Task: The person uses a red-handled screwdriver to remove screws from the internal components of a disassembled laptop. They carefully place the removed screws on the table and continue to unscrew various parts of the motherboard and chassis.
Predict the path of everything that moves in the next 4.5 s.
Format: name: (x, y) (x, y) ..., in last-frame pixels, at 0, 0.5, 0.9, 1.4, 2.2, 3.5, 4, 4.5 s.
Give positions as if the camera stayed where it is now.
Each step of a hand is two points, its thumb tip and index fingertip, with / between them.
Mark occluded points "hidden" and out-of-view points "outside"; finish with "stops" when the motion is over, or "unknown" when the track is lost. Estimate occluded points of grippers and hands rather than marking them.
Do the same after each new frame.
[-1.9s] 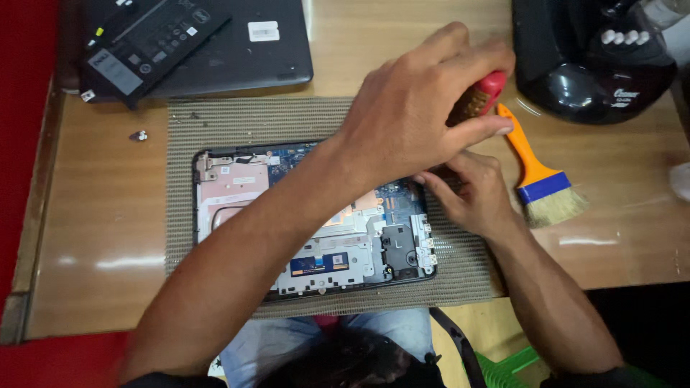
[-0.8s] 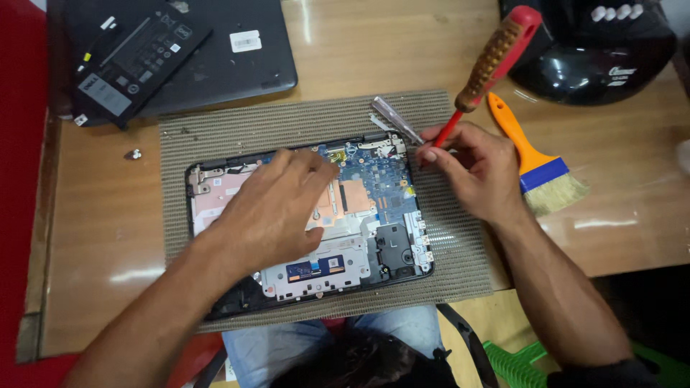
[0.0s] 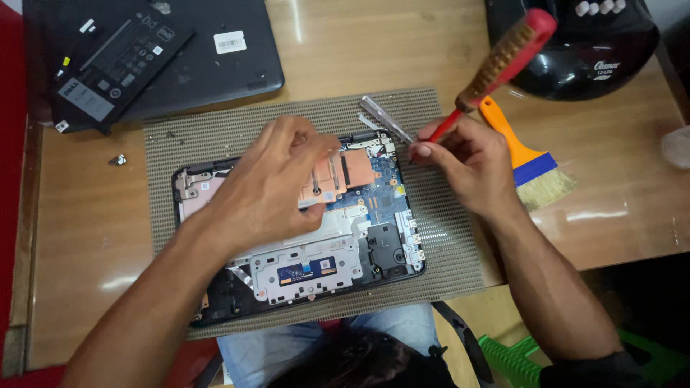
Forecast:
red-handled screwdriver: (482, 84) (464, 81) (450, 84) (436, 94) (421, 101) (457, 85) (480, 70) (483, 71)
copper heatsink plate: (332, 176) (349, 183) (352, 181) (348, 181) (347, 182) (345, 179) (349, 176) (346, 183)
left hand: (320, 217)/(332, 159) (340, 217)/(343, 182) (344, 217)/(345, 183) (330, 222)/(333, 187) (334, 223)/(334, 193) (326, 220)/(331, 194) (331, 201)/(328, 191) (336, 198)/(336, 140)
right hand: (419, 152)/(421, 143) (411, 157)/(413, 147) (407, 161)/(409, 150) (399, 172)/(398, 159) (391, 177)/(391, 168) (404, 159)/(405, 148) (417, 146)/(422, 137) (420, 143)/(424, 135)

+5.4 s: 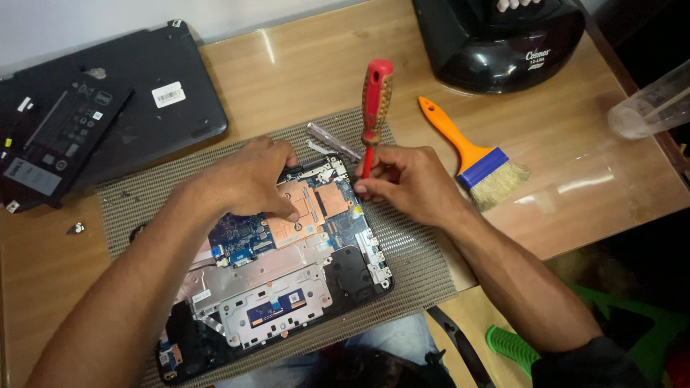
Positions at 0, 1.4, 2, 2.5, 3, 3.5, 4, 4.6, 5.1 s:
red-handled screwdriver: (373, 119) (433, 111) (468, 137) (480, 182) (470, 152) (478, 171) (475, 175) (475, 193) (474, 189)
copper heatsink plate: (304, 209) (267, 196) stops
left hand: (294, 219)/(292, 172) (347, 205)/(347, 198) (352, 215)/(348, 207) (351, 218)/(345, 207) (351, 216)/(346, 206) (350, 221)/(346, 213) (350, 224)/(345, 211) stops
right hand: (356, 194)/(363, 183) (366, 178)/(370, 161) (372, 194)/(378, 178) (368, 215)/(373, 201) (373, 201)/(375, 189) (373, 214)/(374, 202) (375, 212)/(375, 202) (375, 219)/(376, 210) (375, 219)/(376, 207)

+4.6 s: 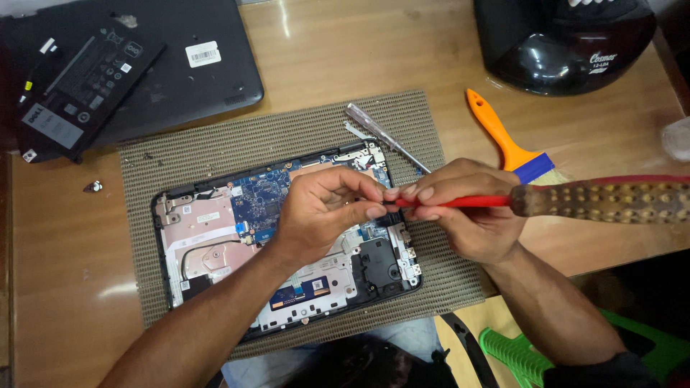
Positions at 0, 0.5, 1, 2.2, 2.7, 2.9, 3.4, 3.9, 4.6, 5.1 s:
red-handled screwdriver: (544, 200) (545, 196) (527, 139) (448, 120) (446, 125) (444, 128) (430, 134) (421, 129) stops
left hand: (387, 217)/(383, 202) (390, 221)/(384, 201) (346, 169)/(355, 178) (366, 202)/(369, 209) (365, 202)/(370, 207) (365, 204)/(370, 209) (370, 198)/(370, 186) (431, 162)/(420, 102) (446, 157)/(436, 77) (455, 150)/(434, 62)
right hand: (424, 215)/(425, 205) (425, 215)/(425, 202) (417, 187)/(418, 179) (383, 183)/(389, 178) (383, 186)/(389, 181) (385, 187)/(389, 182) (384, 190)/(391, 189) (396, 185)/(402, 175) (395, 173)/(420, 175) (409, 179)/(422, 182)

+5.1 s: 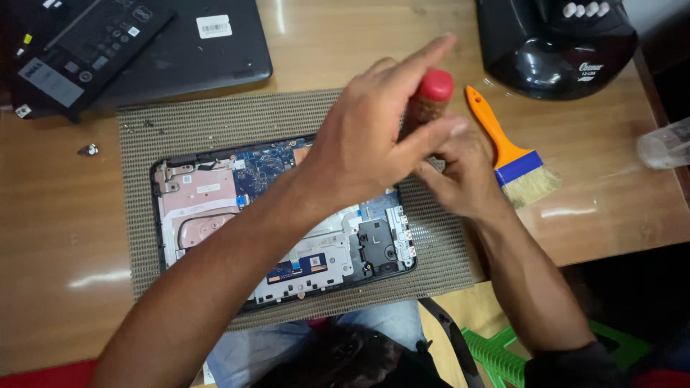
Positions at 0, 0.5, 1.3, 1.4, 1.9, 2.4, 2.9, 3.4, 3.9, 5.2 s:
red-handled screwdriver: (426, 110) (425, 120) (487, 107) (489, 107) (493, 105) (366, 63) (228, 67) (239, 54) (353, 59) (427, 90)
left hand: (465, 129)/(452, 43) (458, 154)/(440, 52) (315, 214)/(326, 144) (316, 217)/(326, 144) (317, 222)/(321, 137) (162, 121)/(169, 98) (149, 119)/(159, 110) (167, 130)/(172, 114) (244, 165)/(240, 155) (309, 156)/(304, 137)
right hand: (412, 164)/(424, 168) (409, 165)/(418, 173) (425, 144)/(430, 137) (426, 144)/(431, 136) (431, 145)/(436, 138) (315, 113)/(308, 101) (206, 116)/(200, 106) (214, 107)/(210, 96) (298, 119)/(298, 109) (351, 125)/(351, 118)

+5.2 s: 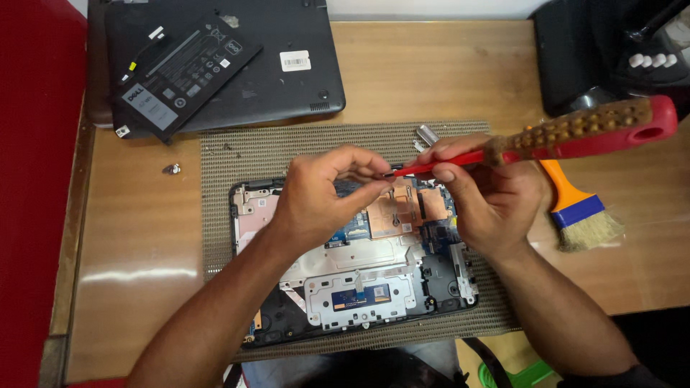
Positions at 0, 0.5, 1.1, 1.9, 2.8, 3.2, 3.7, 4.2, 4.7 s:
red-handled screwdriver: (528, 144) (525, 145) (521, 156) (518, 160) (490, 125) (473, 130) (469, 133) (451, 142) (434, 135)
left hand: (391, 192)/(388, 174) (387, 191)/(386, 175) (379, 185)/(383, 175) (381, 191)/(385, 175) (383, 235)/(381, 218) (384, 233)/(378, 219) (385, 233)/(379, 219) (387, 234)/(382, 213) (379, 213)/(383, 187)
right hand: (443, 169)/(442, 162) (440, 169)/(439, 161) (435, 173)/(435, 169) (436, 176)/(437, 172) (439, 163)/(436, 155) (426, 169)/(423, 163) (421, 172)/(418, 165) (409, 183)/(404, 173) (392, 181)/(410, 175)

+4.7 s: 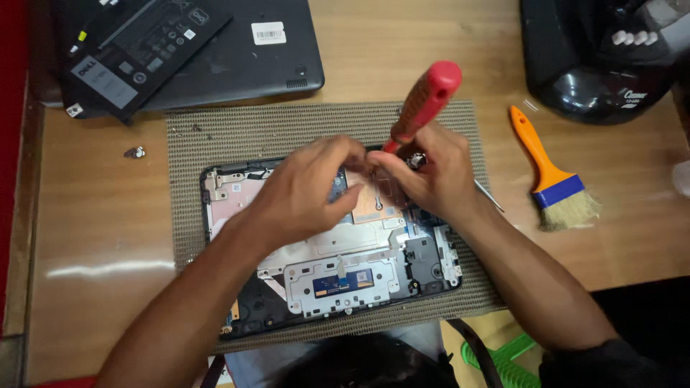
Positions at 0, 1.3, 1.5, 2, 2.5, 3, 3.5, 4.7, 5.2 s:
red-handled screwdriver: (416, 113) (406, 99) (413, 111) (403, 111) (412, 121) (413, 105) (415, 121) (344, 85) (474, 116)
left hand: (359, 196)/(363, 168) (431, 115)/(451, 73) (468, 127)/(446, 116) (467, 113)/(452, 84) (472, 126)/(474, 111) (412, 134)/(469, 74) (381, 99)/(370, 5) (173, 98)/(187, 87) (255, 144)/(263, 131)
right hand: (373, 162)/(391, 156) (400, 153)/(405, 166) (399, 151)/(402, 156) (394, 154)/(404, 159) (396, 149)/(402, 160) (393, 154)/(405, 159) (395, 160)/(399, 149) (320, 111)/(318, 102) (446, 145)/(441, 136)

